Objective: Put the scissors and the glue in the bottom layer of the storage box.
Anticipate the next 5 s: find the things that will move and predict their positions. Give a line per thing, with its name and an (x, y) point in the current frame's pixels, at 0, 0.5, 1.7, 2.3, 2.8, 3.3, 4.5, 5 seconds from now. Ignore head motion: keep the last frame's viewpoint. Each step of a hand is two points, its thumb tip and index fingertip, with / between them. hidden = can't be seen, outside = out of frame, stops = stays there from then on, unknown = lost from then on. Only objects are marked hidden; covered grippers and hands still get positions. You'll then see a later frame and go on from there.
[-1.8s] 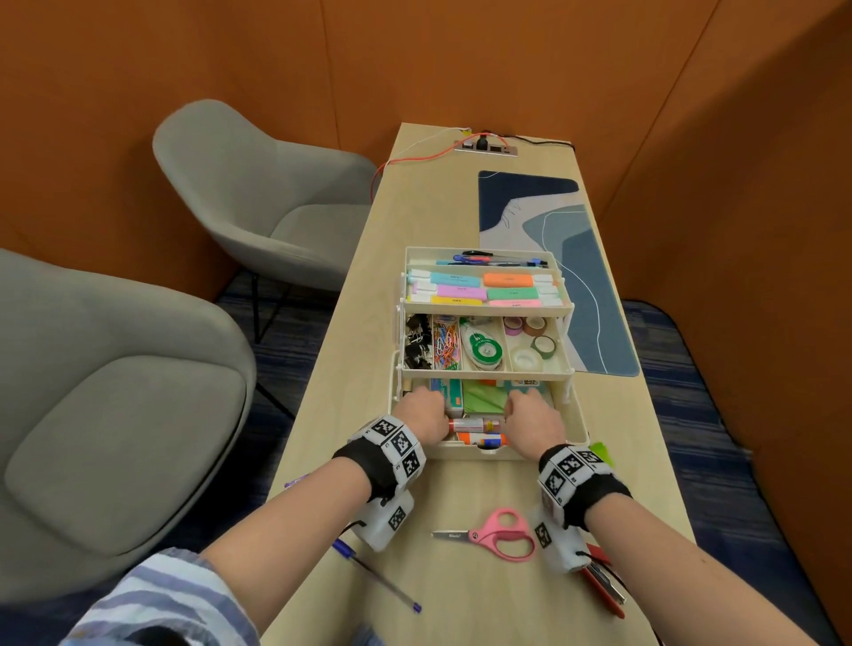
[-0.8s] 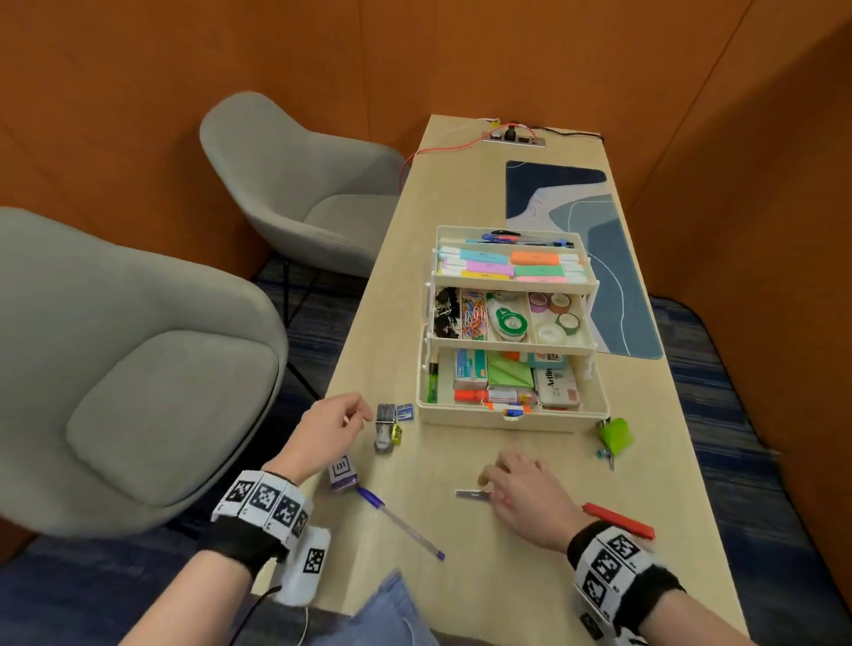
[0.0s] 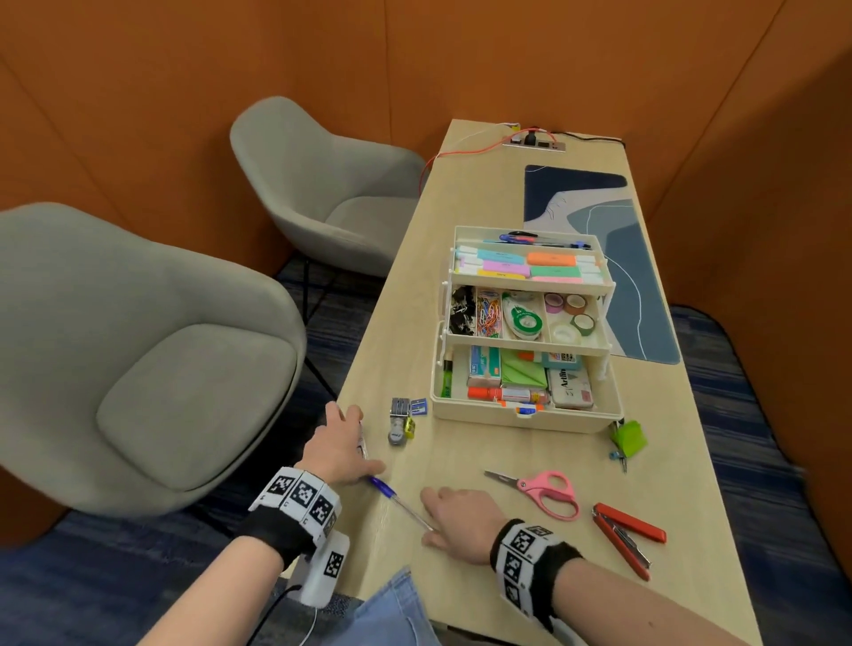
blue ballpoint pen: (402, 505) (500, 353) hidden hidden hidden hidden hidden hidden
small white and purple ink box: (362, 450) (363, 415) (559, 370) (593, 402) (593, 404) (581, 402) stops
lime green plastic item: (628, 438) (628, 438) (628, 438) (628, 438) (628, 438) (627, 431) (542, 366) (521, 366)
left hand: (384, 466)/(360, 420) (372, 441)/(366, 392) (553, 394)/(562, 354) (588, 400)/(592, 395) (573, 397)/(582, 395) (499, 396)/(510, 391) (433, 424)/(446, 431) (436, 424)/(447, 431)
right hand: (424, 528)/(433, 501) (540, 362)/(537, 367) (605, 342)/(591, 335) (631, 416)/(624, 403) (641, 418)/(624, 403) (613, 444)/(624, 424) (555, 370)/(557, 375) (540, 369)/(546, 373)

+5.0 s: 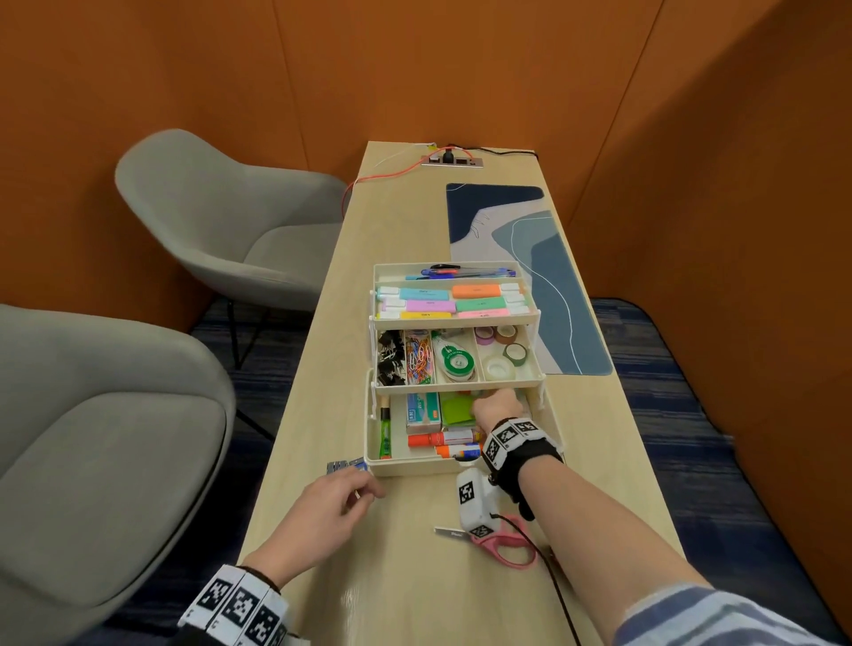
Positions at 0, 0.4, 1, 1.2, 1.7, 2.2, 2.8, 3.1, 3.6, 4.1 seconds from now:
pink-handled scissors: (498, 542) (498, 542) (498, 542) (498, 542) (498, 542) (498, 542) (484, 542) (484, 546) (518, 549) (517, 559)
metal drawing compass: (570, 482) (570, 482) (569, 460) (613, 438) (406, 429) (393, 428) stops
grey roller stamp: (337, 468) (337, 468) (337, 468) (337, 468) (337, 468) (337, 473) (330, 480) (321, 473) (440, 413) (507, 417)
left hand: (373, 495)/(386, 502) (385, 500)/(398, 506) (426, 512)/(437, 515) (424, 510)/(435, 513) (336, 530)/(348, 536) (335, 473)/(324, 469) (338, 463)/(323, 460) (326, 446)/(338, 446) (452, 426)/(451, 404) (511, 432)/(513, 410)
right hand: (480, 406)/(488, 407) (586, 404)/(577, 392) (575, 469)/(578, 479) (608, 457)/(596, 456) (404, 429)/(406, 435) (428, 426)/(412, 426) (502, 562)/(491, 515) (491, 557)/(486, 534) (526, 564)/(517, 551) (523, 576)/(513, 563)

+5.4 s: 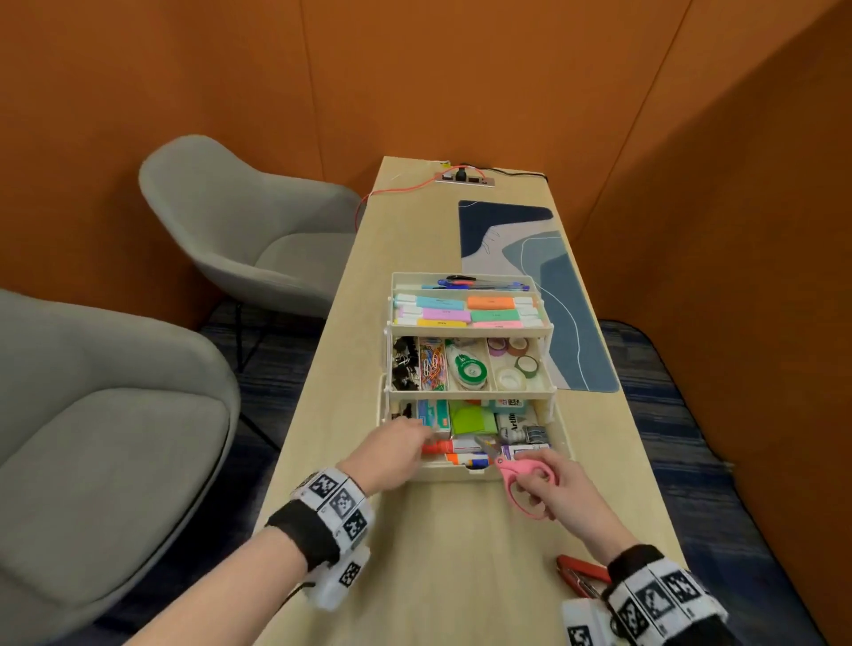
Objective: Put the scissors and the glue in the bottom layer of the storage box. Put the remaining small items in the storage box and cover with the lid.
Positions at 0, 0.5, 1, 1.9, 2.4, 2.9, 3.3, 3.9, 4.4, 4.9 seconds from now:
pink-handled scissors: (516, 472) (510, 449) (491, 432) (463, 451) stops
red stapler: (580, 575) (580, 575) (580, 575) (580, 575) (582, 581) (515, 573) (461, 446) (450, 425) (472, 454) (463, 450)
blue pencil sharpener: (369, 473) (369, 473) (369, 473) (369, 473) (369, 473) (368, 485) (340, 484) (391, 443) (415, 530) (410, 530)
yellow pencil sharpener: (361, 504) (361, 504) (361, 504) (361, 504) hidden hidden hidden (376, 469) (407, 561) (409, 576)
left hand: (418, 441)/(431, 440) (450, 438)/(414, 441) (414, 427)/(413, 412) (367, 432)/(385, 423) (393, 499)/(372, 453) (377, 487)/(367, 475) (349, 489)/(341, 487) (395, 451)/(391, 444) (420, 530)/(406, 512) (448, 438)/(422, 450)
right hand: (519, 477)/(512, 464) (520, 453)/(505, 439) (498, 431)/(497, 421) (473, 436)/(466, 427) (562, 569)/(590, 529) (492, 553)/(503, 545) (438, 419)/(435, 440) (447, 425)/(451, 434) (478, 429)/(458, 444) (468, 436)/(457, 449)

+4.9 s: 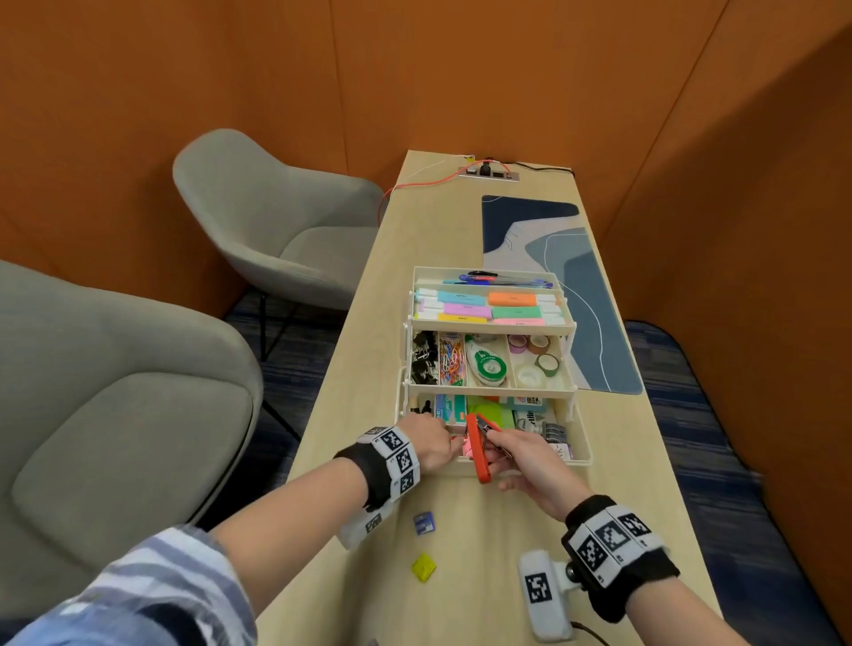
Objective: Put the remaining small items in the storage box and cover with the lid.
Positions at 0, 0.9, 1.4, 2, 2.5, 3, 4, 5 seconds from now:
red stapler: (481, 445) (441, 415) (427, 412) (426, 406) (418, 407) stops
blue pencil sharpener: (423, 522) (423, 522) (423, 522) (423, 522) (423, 522) (423, 522) (503, 408) (470, 260)
yellow pencil sharpener: (423, 567) (423, 567) (423, 567) (423, 567) (423, 567) (423, 567) (455, 447) (432, 267)
left hand: (465, 433)/(438, 444) (455, 435)/(432, 441) (457, 436)/(432, 448) (447, 437)/(436, 439) (459, 434)/(438, 459) (433, 419)/(431, 434) (468, 453)/(471, 429) (441, 270)/(431, 259)
right hand: (486, 432)/(474, 444) (462, 405)/(458, 404) (444, 408)/(448, 404) (431, 413)/(428, 413) (497, 441)/(486, 442) (460, 444)/(463, 444) (500, 410)/(493, 388) (464, 263)/(467, 249)

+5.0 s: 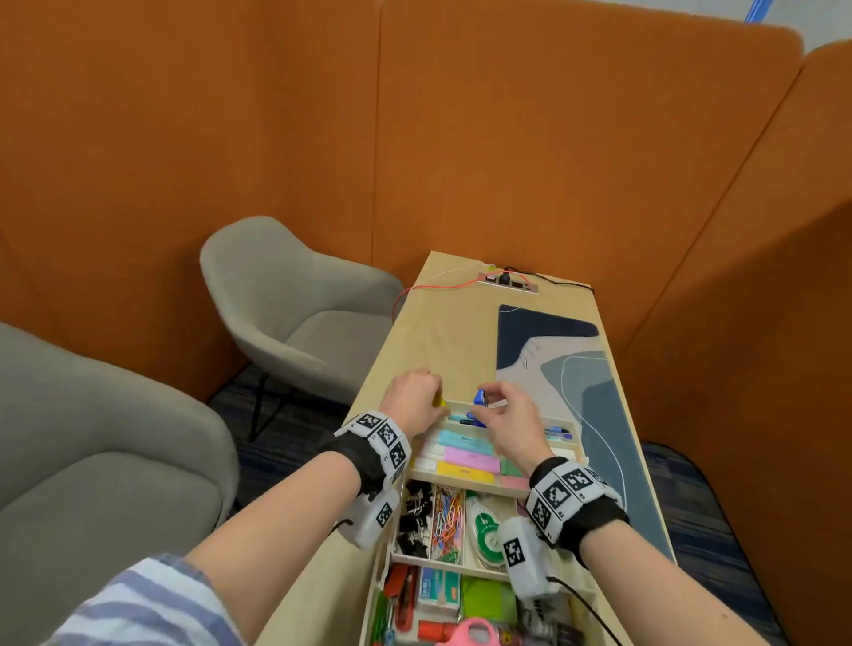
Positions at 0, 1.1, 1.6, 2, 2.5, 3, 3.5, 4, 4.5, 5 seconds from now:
blue pencil sharpener: (481, 397) (440, 415) (438, 412) (441, 429) stops
yellow pencil sharpener: (438, 400) (415, 406) (407, 402) (403, 403) outside stops
white tiered storage box with clear lid: (487, 530) (487, 530) (487, 530) (487, 530) (487, 530) (485, 552) (480, 591) (479, 596) (481, 611) (482, 637)
left hand: (448, 404)/(438, 390) (423, 414)/(427, 411) (422, 415)/(425, 413) (428, 414)/(437, 401) (374, 485)/(366, 478) (388, 508)/(394, 539) (380, 504)/(372, 547) (394, 450)/(403, 495) (383, 446)/(403, 478) (342, 510)/(373, 533)
right hand: (474, 404)/(478, 387) (447, 408)/(436, 406) (454, 400)/(441, 407) (461, 387)/(451, 389) (659, 524)/(649, 527) (623, 596)/(583, 621) (631, 597)/(595, 628) (608, 514)/(566, 537) (654, 519)/(610, 527) (696, 615)/(640, 593)

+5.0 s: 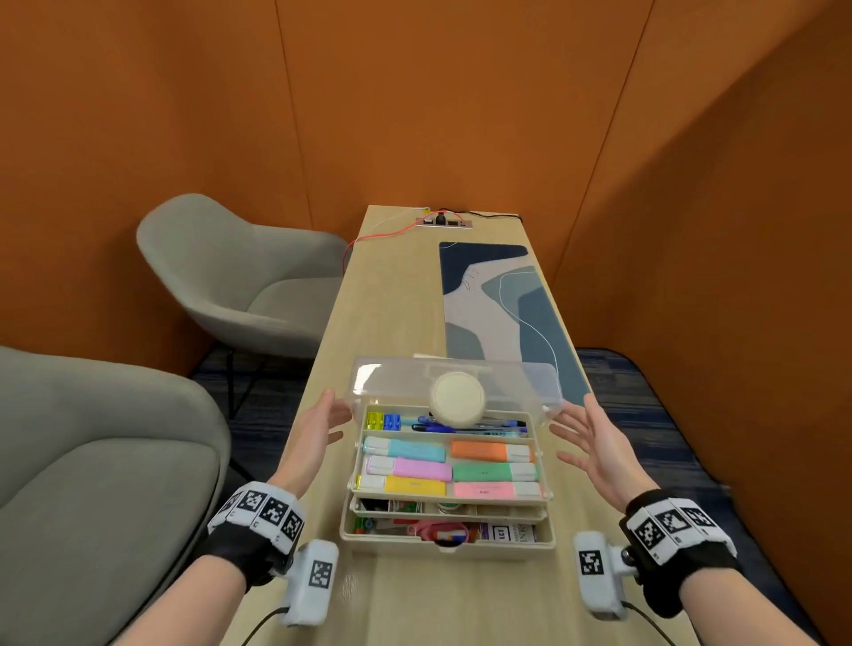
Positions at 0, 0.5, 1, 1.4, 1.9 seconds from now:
white tiered storage box with clear lid: (451, 462) (450, 481) (452, 478) (456, 448) (457, 447)
left hand: (326, 390)/(355, 407) (323, 425)/(356, 437) (394, 453)/(380, 456) (402, 426)/(389, 435) (402, 425)/(385, 433)
right hand: (586, 397)/(554, 401) (571, 449)/(545, 454) (530, 482)/(527, 474) (521, 462)/(529, 467) (467, 488)/(463, 496)

